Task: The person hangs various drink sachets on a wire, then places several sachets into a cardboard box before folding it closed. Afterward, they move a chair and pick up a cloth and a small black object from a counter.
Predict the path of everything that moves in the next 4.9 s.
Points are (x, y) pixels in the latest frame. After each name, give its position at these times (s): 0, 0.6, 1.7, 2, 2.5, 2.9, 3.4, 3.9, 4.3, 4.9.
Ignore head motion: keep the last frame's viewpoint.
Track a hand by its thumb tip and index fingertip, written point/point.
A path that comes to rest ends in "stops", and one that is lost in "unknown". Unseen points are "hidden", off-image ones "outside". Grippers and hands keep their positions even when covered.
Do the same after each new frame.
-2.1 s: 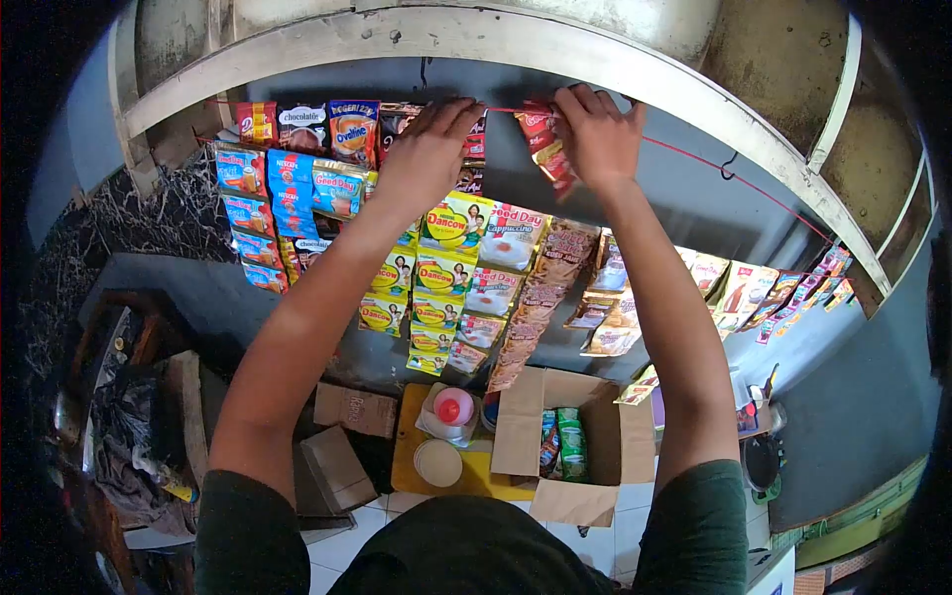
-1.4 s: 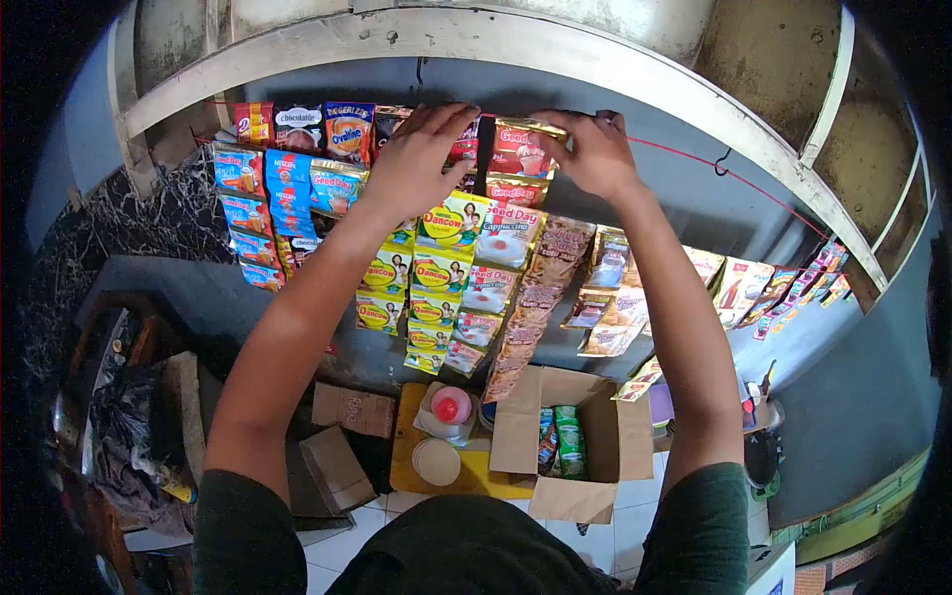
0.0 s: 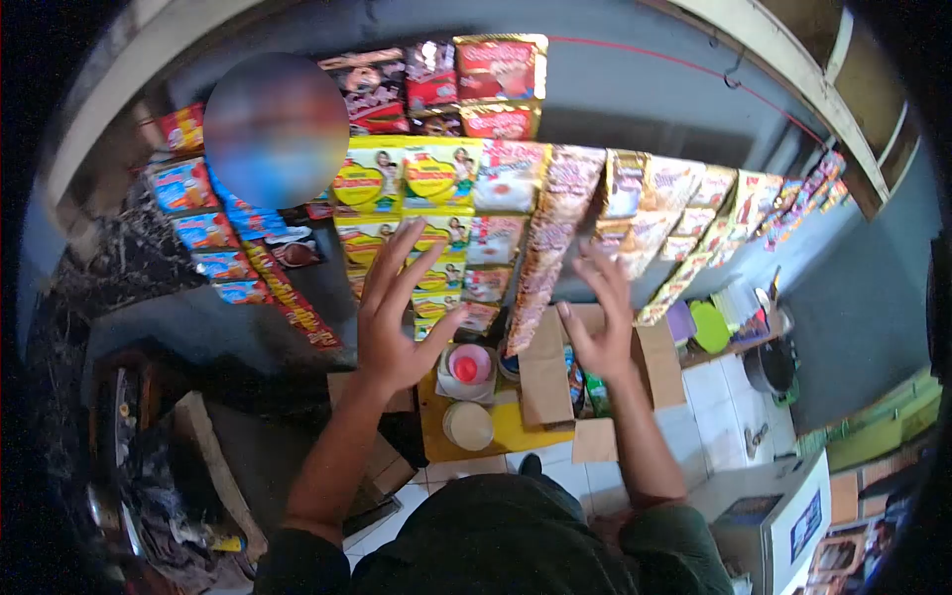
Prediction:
orange Ovaltine sachet strip: hidden (578, 360) (557, 378) (589, 383) (645, 333) (643, 337) (645, 327) (576, 392) (589, 396) (566, 400)
left hand: (459, 307)/(440, 244) (555, 400)/(557, 387) (566, 420)/(563, 412) (580, 400)/(575, 390) (615, 370)/(608, 370) (644, 371)/(628, 337) (557, 356)/(585, 366) (524, 368)/(528, 361) (565, 364)/(568, 356) (567, 394)/(557, 394)
right hand: (567, 304)/(577, 262) (620, 376)/(619, 371) (555, 383)/(558, 379) (601, 391)/(596, 391) (665, 349)/(655, 345) (668, 340)/(662, 328) (664, 367)/(662, 340) (621, 438)/(621, 415) (624, 454)/(615, 436) (570, 413)/(571, 407)

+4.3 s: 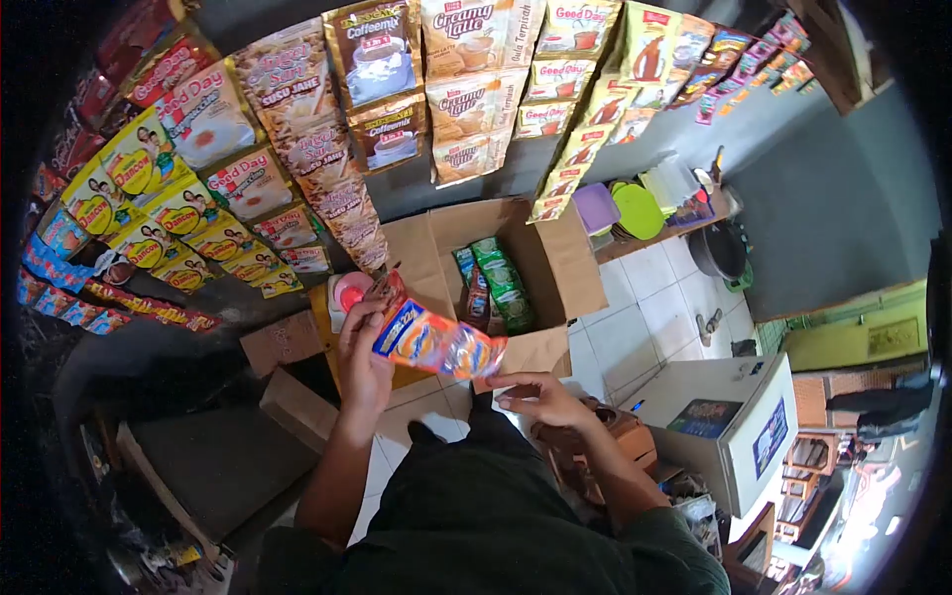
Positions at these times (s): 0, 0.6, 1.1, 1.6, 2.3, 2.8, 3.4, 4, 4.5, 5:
orange Ovaltine sachet strip: (436, 342) (420, 343) (414, 362) (381, 396) (291, 519) (216, 481) (258, 372) (234, 371) (229, 371) (223, 372)
brown and blue Frisian Flag sachet strip: (476, 299) (476, 299) (480, 298) (490, 294) (410, 456) (370, 411) (393, 270) outside outside (247, 34)
left hand: (374, 318)/(379, 305) (405, 345)/(396, 345) (396, 360)/(390, 363) (366, 414)/(358, 410) (258, 534)/(228, 511) (199, 539)/(177, 527) (204, 401)/(180, 385) (187, 407)/(157, 391) unknown
right hand: (505, 404)/(493, 380) (481, 324)/(483, 317) (469, 302)/(470, 284) (496, 279)/(500, 279) (388, 467)/(385, 456) (369, 422)/(366, 412) (373, 264)/(352, 209) unknown

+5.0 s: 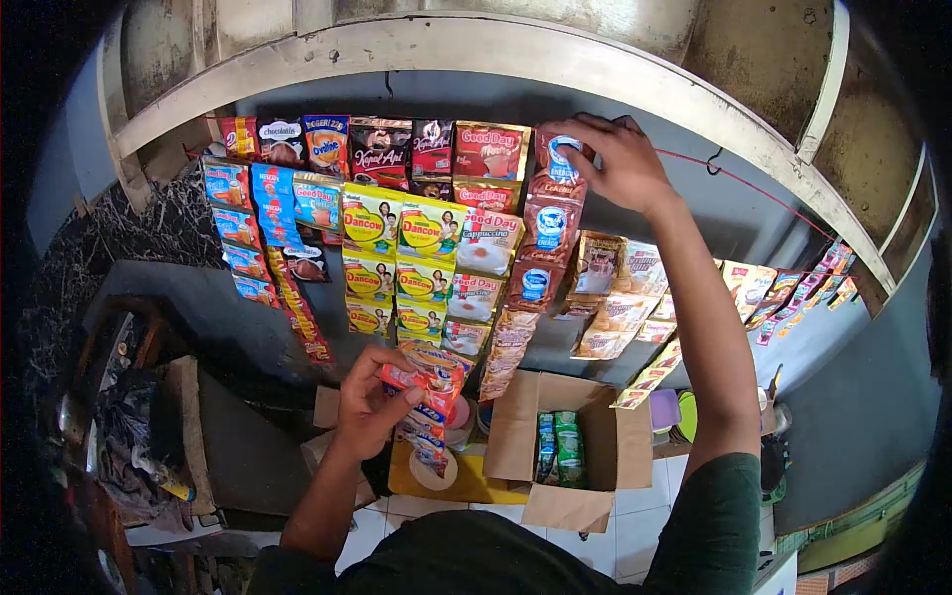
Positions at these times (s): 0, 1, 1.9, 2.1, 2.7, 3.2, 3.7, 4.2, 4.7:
orange Ovaltine sachet strip: (427, 396) (430, 389) (265, 329) (219, 296) (228, 213) (247, 193) (247, 200) (252, 187) (237, 162)
brown and blue Frisian Flag sachet strip: (550, 220) (552, 164) (552, 172) stops
left hand: (420, 394)/(405, 369) (423, 390)/(411, 367) (299, 284)/(284, 274) (277, 209)/(267, 200) (286, 189)/(281, 149) (309, 122)/(310, 99) (319, 153)/(322, 117) (330, 125)/(340, 92) (296, 177)/(294, 149)
right hand: (570, 152)/(550, 126) (564, 130)/(555, 109) (332, 393)/(330, 338) (289, 311)/(292, 265) (315, 148)/(325, 140) (346, 149)/(361, 144) (336, 210)/(341, 188) (313, 208)/(319, 174) (317, 167)/(327, 141)

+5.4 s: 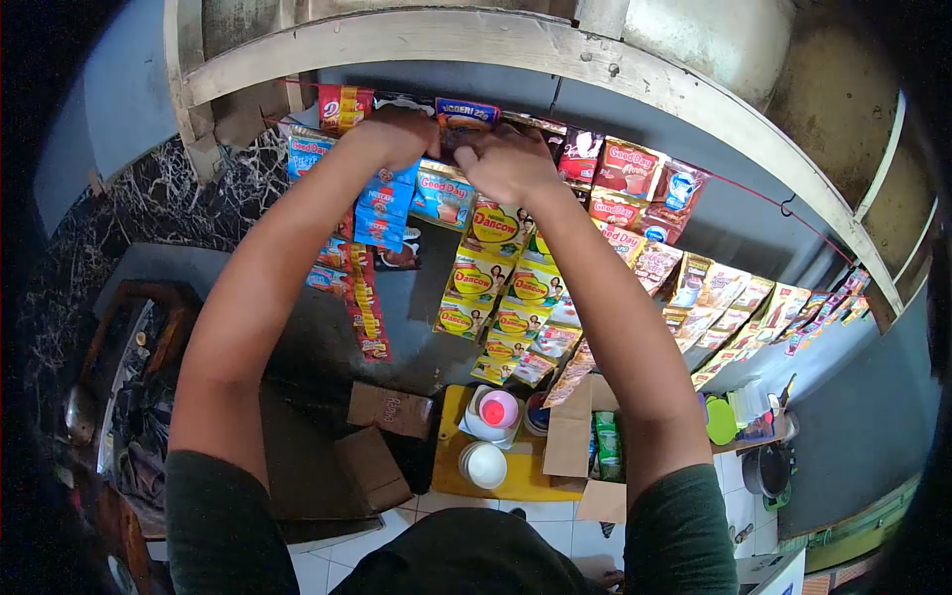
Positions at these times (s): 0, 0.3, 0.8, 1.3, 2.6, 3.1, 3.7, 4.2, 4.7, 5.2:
white and green Teajus sachet strip: hidden hidden hidden hidden hidden hidden (606, 461) (575, 481) (613, 463) (650, 452)
left hand: (420, 149)/(425, 152) (458, 163)/(449, 167) (438, 140)/(449, 101) (512, 182)/(526, 121) (586, 505)/(590, 471) (588, 503)/(587, 477) (595, 505)/(588, 492) (589, 511)/(584, 501) (594, 495)/(590, 481) (644, 437)/(638, 422)
right hand: (466, 148)/(463, 132) (469, 154)/(466, 139) (500, 190)/(488, 167) (670, 200)/(686, 159) (609, 462)/(616, 457) (599, 473)/(602, 469) (623, 429)/(618, 430) (567, 485)/(565, 481) (623, 457)/(621, 452) (660, 481)/(667, 452)

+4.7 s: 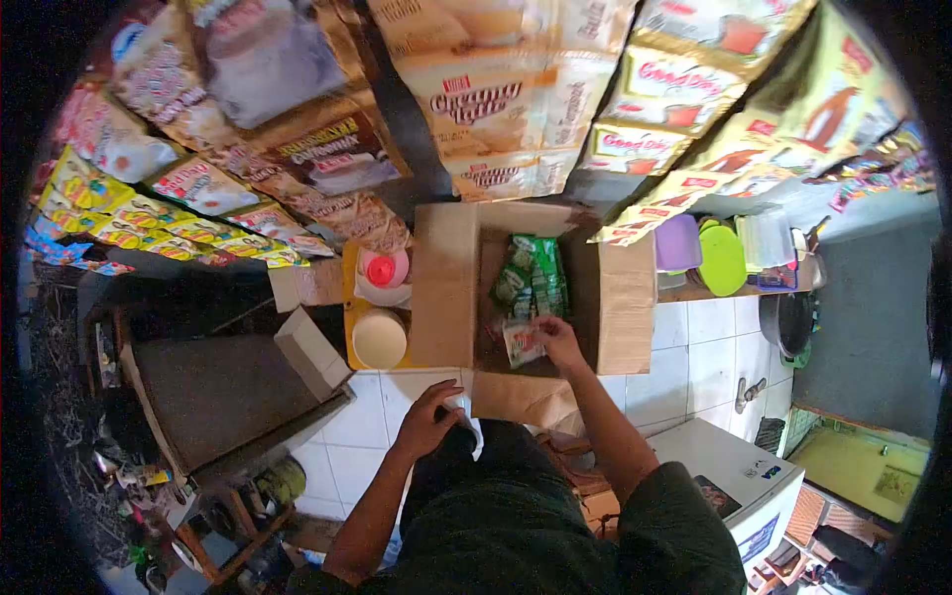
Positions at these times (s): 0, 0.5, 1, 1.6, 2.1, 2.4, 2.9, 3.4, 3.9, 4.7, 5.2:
white and green Teajus sachet strip: (522, 342) (482, 400) (590, 469) (924, 337) hidden hidden hidden hidden hidden hidden hidden
left hand: (461, 412)/(458, 389) (456, 381)/(457, 340) (579, 476)/(598, 411) (915, 343)/(926, 325) unknown
right hand: (532, 335)/(532, 325) (501, 457)/(512, 412) (595, 488)/(610, 461) (879, 362)/(890, 332) unknown

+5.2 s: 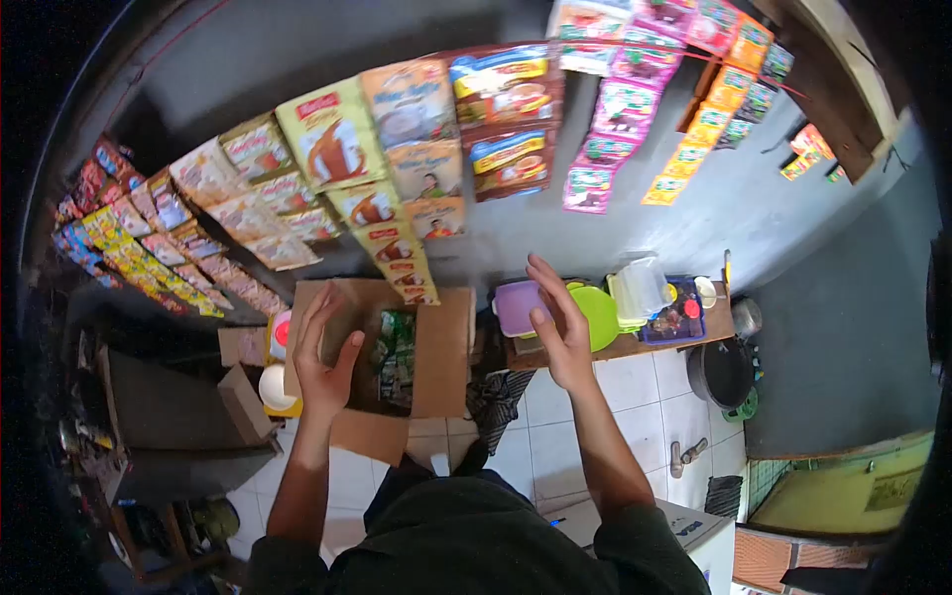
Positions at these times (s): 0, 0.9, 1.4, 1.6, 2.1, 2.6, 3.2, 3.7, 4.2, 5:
green Chocolatos sachet strip: (396, 336) (396, 336) (396, 336) (402, 341) (349, 334) (223, 399) (203, 413) (183, 413) (182, 408) (244, 390)
left hand: (359, 333)/(342, 300) (265, 425)/(261, 405) (285, 417)/(281, 402) (283, 417)/(278, 403) (269, 407)/(267, 391) (246, 384)/(269, 377) (191, 412)/(200, 365) (160, 404)/(187, 388) (161, 392)/(172, 364) (224, 396)/(240, 377)
right hand: (529, 311)/(532, 271) (350, 373)/(359, 372) (395, 348)/(397, 340) (400, 334)/(399, 331) (359, 341)/(361, 331) (191, 399)/(187, 379) (229, 406)/(218, 399) (184, 415)/(189, 377) (200, 448)/(194, 415) (401, 354)/(404, 347)

